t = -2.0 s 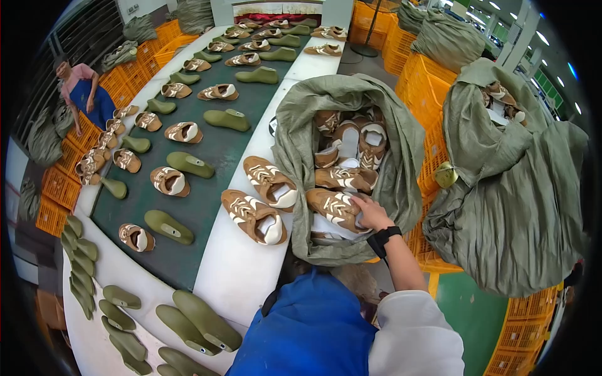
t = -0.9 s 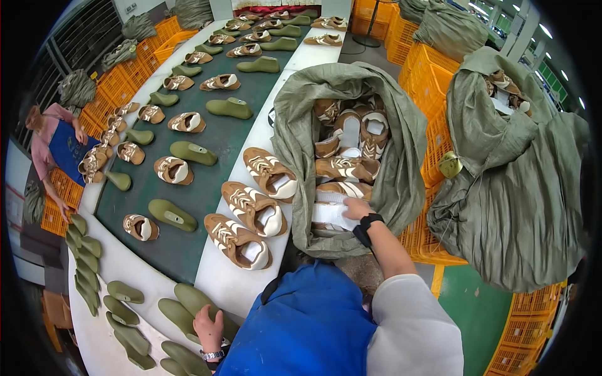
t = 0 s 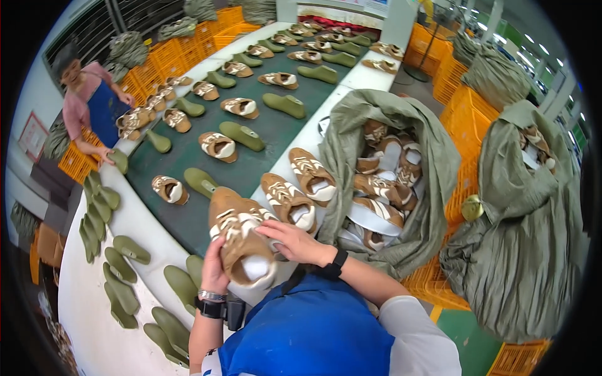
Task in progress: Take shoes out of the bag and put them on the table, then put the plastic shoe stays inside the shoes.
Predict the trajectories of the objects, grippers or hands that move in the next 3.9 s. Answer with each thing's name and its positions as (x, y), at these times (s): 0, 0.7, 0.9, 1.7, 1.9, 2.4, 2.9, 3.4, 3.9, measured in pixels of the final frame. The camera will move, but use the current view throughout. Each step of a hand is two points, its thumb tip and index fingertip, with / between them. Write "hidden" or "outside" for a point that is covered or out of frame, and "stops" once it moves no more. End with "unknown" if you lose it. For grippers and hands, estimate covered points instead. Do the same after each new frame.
brown and white sneaker: (242, 239) (235, 257) (239, 254) (244, 254) (244, 254) (247, 253) (242, 250) stops
brown and white sneaker: (378, 214) (384, 206) (346, 189) (264, 224) stops
brown and white sneaker: hidden hidden hidden (366, 235) (378, 221) (296, 190) (294, 196) stops
brown and white sneaker: hidden hidden hidden (383, 190) (383, 190) (383, 190) (379, 195) (296, 238) (312, 132)
left hand: (219, 238)/(231, 231) (231, 259)/(215, 249) (237, 260)/(221, 251) (219, 267)/(217, 259) (222, 262)/(221, 253) (242, 265)/(239, 255) (234, 271)/(233, 261) (247, 227)/(243, 212) (228, 239)/(232, 235)
right hand: (281, 239)/(266, 227) (397, 210)/(397, 212) (359, 212)/(360, 204) (372, 252)/(373, 248) (393, 220)/(389, 224) (311, 220)/(313, 212) (395, 199)/(398, 188) (339, 219)/(328, 215) (320, 173)/(314, 164)

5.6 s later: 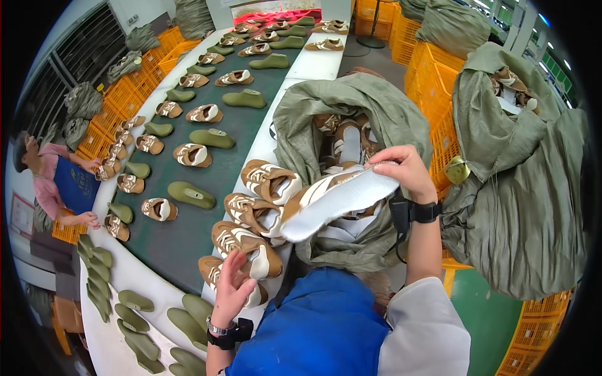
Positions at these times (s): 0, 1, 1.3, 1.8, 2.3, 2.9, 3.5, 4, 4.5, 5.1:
brown and white sneaker: (337, 201) (269, 182) stops
brown and white sneaker: (327, 123) (319, 115) (330, 112) (343, 153) (258, 217) (117, 306) (123, 280) stops
brown and white sneaker: hidden hidden hidden hidden hidden hidden (354, 176) (361, 174) (347, 197) (290, 227)
left hand: (254, 282)/(238, 252) (277, 271)/(270, 251) (263, 278)/(256, 261) (275, 266)/(265, 244) (267, 276)/(239, 258) (129, 291)/(122, 293) (234, 289)/(225, 274) (248, 291)/(240, 276) (260, 284)/(255, 269) (288, 277)/(264, 230)
right hand: (375, 168)/(370, 163) (320, 122)/(324, 99) (322, 96)/(321, 87) (346, 95)/(345, 106) (260, 149)/(254, 157) (334, 163)/(331, 164) (349, 190)/(359, 175) (352, 181)/(360, 162) (374, 179)/(368, 164) (312, 184)/(300, 176)

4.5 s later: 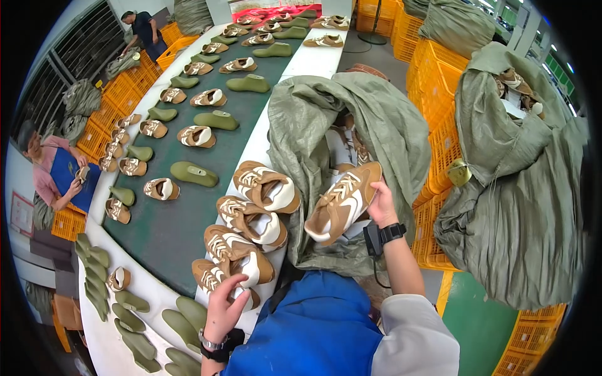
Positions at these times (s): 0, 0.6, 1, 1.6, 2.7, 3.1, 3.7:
brown and white sneaker: (343, 202) (282, 234) (247, 233) (172, 310) (159, 324) (162, 310) (154, 230)
green plastic shoe stay: (193, 313) (193, 313) (193, 313) hidden (180, 221) (169, 224) (169, 224)
left hand: (249, 293)/(244, 277) (275, 290)/(253, 239) (265, 291)/(227, 252) (199, 339)/(190, 339) (173, 345)/(168, 344) (175, 328)/(169, 328) (199, 343)/(186, 340)
right hand: (372, 184)/(365, 169) (305, 191)/(292, 181) (253, 248)/(250, 198) (206, 322)/(196, 309) (202, 222)/(197, 224) (165, 293)/(156, 287) (164, 236)/(159, 234)

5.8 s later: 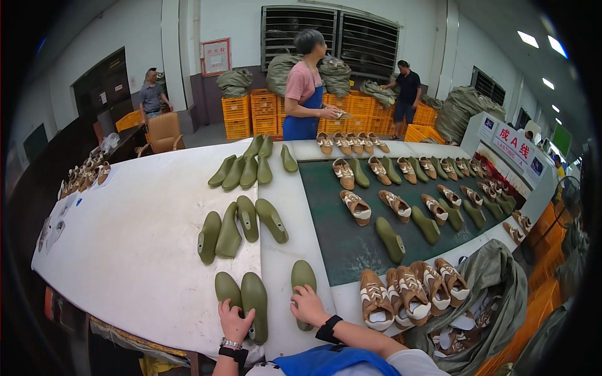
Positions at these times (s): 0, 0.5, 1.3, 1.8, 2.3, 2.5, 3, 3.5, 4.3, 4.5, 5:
green plastic shoe stay: (304, 291) (303, 292) (302, 290) (301, 289) (301, 289) (302, 291) (322, 293) stops
green plastic shoe stay: (254, 306) (254, 305) (253, 304) (257, 305) (259, 305) (271, 307) (295, 302) (300, 291) stops
green plastic shoe stay: (228, 293) (227, 292) (227, 289) (234, 293) (239, 293) (255, 295) (276, 298) stops
right hand: (293, 304)/(294, 301) (293, 305)/(293, 300) (292, 304)/(293, 299) (289, 303)/(291, 300) (290, 307)/(290, 300) (293, 311)/(292, 302) (406, 301)/(396, 294) (470, 321)/(471, 316) (432, 365)/(433, 366) (434, 359)/(433, 363) (428, 345)/(431, 341)

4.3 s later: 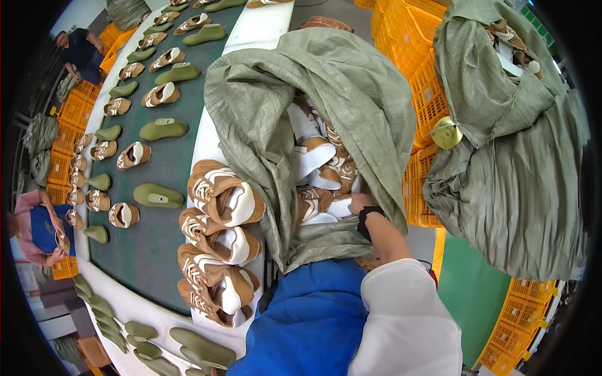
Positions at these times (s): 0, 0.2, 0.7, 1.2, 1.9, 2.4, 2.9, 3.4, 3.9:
brown and white sneaker: (315, 203) (315, 203) (315, 196) (334, 203) (225, 284) (194, 308) (144, 326) (102, 305) (102, 305)
green plastic shoe stay: (202, 347) (202, 347) (202, 347) (202, 347) (202, 347) (202, 347) (202, 347) (202, 347) (187, 346)
green plastic shoe stay: (196, 357) (196, 357) (196, 357) (206, 363) (204, 369) (202, 373) (202, 373) (202, 373) (206, 361)
left hand: (210, 369)/(205, 373) (212, 369)/(208, 373) (205, 357)/(202, 361) (187, 357)/(182, 357) (172, 333)/(186, 303) (196, 365)/(191, 346) (154, 342)/(141, 338) (220, 365)/(202, 359) (217, 364)/(217, 360)
right hand: (349, 204)/(353, 199) (339, 213)/(347, 203) (314, 217)/(312, 206) (358, 203)/(358, 193) (254, 236)/(242, 232) (158, 255)/(155, 258) (211, 254)/(210, 252) (209, 348)/(205, 343) (201, 351)/(198, 348)

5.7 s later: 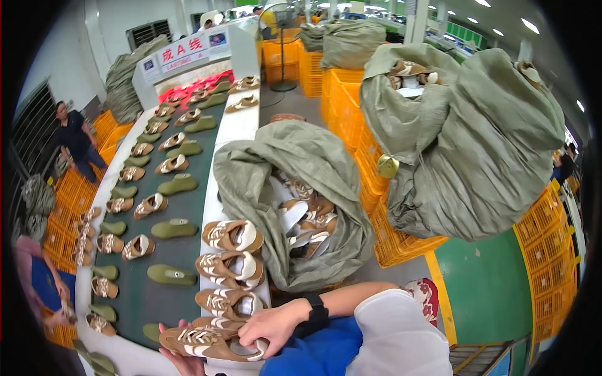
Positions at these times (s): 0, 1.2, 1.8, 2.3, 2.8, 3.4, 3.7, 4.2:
brown and white sneaker: (184, 353) (184, 353) (184, 353) (184, 353) (217, 336) (214, 368) (218, 371) (220, 370)
brown and white sneaker: (214, 340) (183, 321) (142, 277) stops
left hand: (164, 340)/(166, 322) (200, 361)/(197, 354) outside outside outside outside outside outside
right hand: (266, 353)/(257, 340) (208, 338)/(195, 334) (157, 286)/(145, 283) (199, 297)/(190, 295) (265, 338)/(257, 332) (234, 327)/(231, 337) (237, 338)/(233, 344) (239, 349)/(232, 348)

